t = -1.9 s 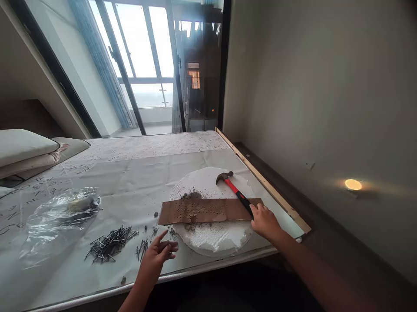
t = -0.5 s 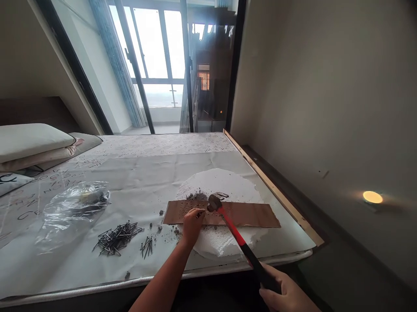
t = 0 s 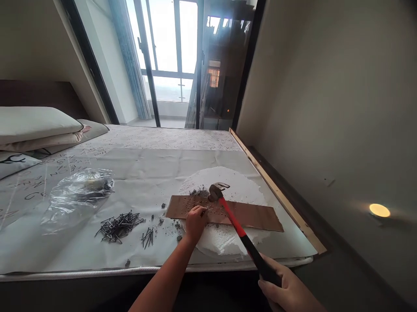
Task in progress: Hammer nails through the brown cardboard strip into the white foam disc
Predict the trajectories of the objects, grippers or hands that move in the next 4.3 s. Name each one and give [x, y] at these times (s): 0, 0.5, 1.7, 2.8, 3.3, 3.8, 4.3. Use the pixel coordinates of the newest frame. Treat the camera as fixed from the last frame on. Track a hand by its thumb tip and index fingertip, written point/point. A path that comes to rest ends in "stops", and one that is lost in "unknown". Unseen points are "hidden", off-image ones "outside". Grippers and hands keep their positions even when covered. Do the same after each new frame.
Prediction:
red and black claw hammer: [239, 230] [236, 226] [227, 234] [243, 244] [247, 243] [251, 243] [256, 242]
small dark nail: hidden hidden hidden hidden [145, 241] [168, 207] [212, 207]
left hand: [207, 211]/[210, 212] [205, 212]/[209, 213] [205, 213]/[208, 217] [152, 232]/[156, 228] [143, 242]/[143, 241] [169, 210]/[168, 209] [213, 208]/[214, 209]
right hand: [254, 275]/[246, 254] [249, 273]/[241, 250] [247, 283]/[236, 254] [252, 297]/[248, 270] unknown

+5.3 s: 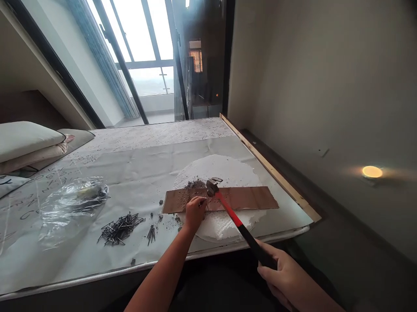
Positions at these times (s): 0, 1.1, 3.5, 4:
red and black claw hammer: [236, 220] [229, 220] [226, 233] [227, 232]
small dark nail: hidden hidden [151, 235] [148, 225]
left hand: [206, 201]/[208, 202] [204, 207]/[207, 209] [151, 238]/[149, 241] [148, 228]/[148, 233]
right hand: [257, 268]/[249, 240] [245, 266]/[239, 243] [240, 280]/[235, 267] [243, 276]/[235, 263]

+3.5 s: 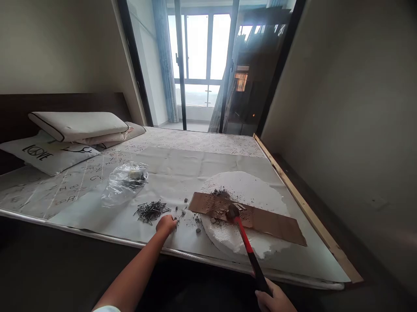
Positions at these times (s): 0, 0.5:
small dark nail: [176, 220] [177, 210]
left hand: [176, 222]/[174, 224] [176, 213]/[175, 217]

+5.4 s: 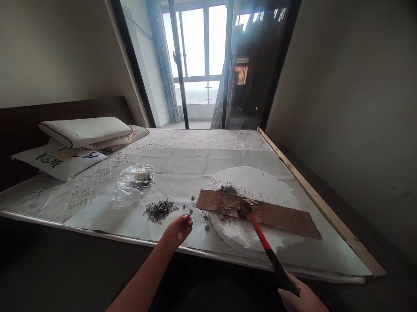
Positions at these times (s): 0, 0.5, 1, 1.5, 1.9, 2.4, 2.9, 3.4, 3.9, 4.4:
red and black claw hammer: [264, 241] [268, 243] [269, 243] [267, 242] [266, 243] [266, 241] [265, 238] [287, 240] [286, 237] [284, 234]
small dark nail: hidden hidden hidden hidden hidden [185, 212] [202, 203] [244, 204] stops
left hand: [190, 217]/[188, 217] [226, 254]/[234, 245] [232, 257]/[231, 259] [198, 231]/[196, 233] [179, 216]/[178, 221] [184, 218]/[187, 212] [203, 204]/[203, 205] [246, 204]/[248, 205] stops
right hand: [277, 285]/[269, 269] [279, 285]/[273, 266] [280, 285]/[274, 265] [279, 288]/[274, 269] [279, 287]/[274, 266] [279, 286]/[273, 266] [279, 284]/[272, 264] [306, 288]/[293, 269] [307, 283]/[292, 265] [304, 281]/[290, 262]

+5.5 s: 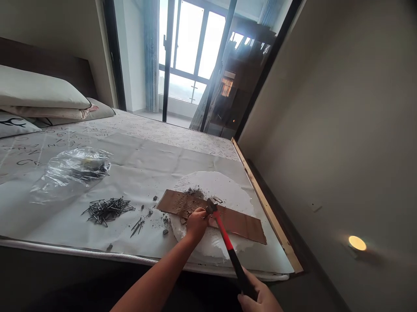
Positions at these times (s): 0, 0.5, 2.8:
red and black claw hammer: [227, 242] [234, 235] [225, 248]
left hand: [210, 214]/[212, 217] [209, 215]/[212, 218] [132, 228]/[138, 225]
right hand: [239, 289]/[233, 264] [241, 289]/[234, 264] [228, 292]/[225, 276]

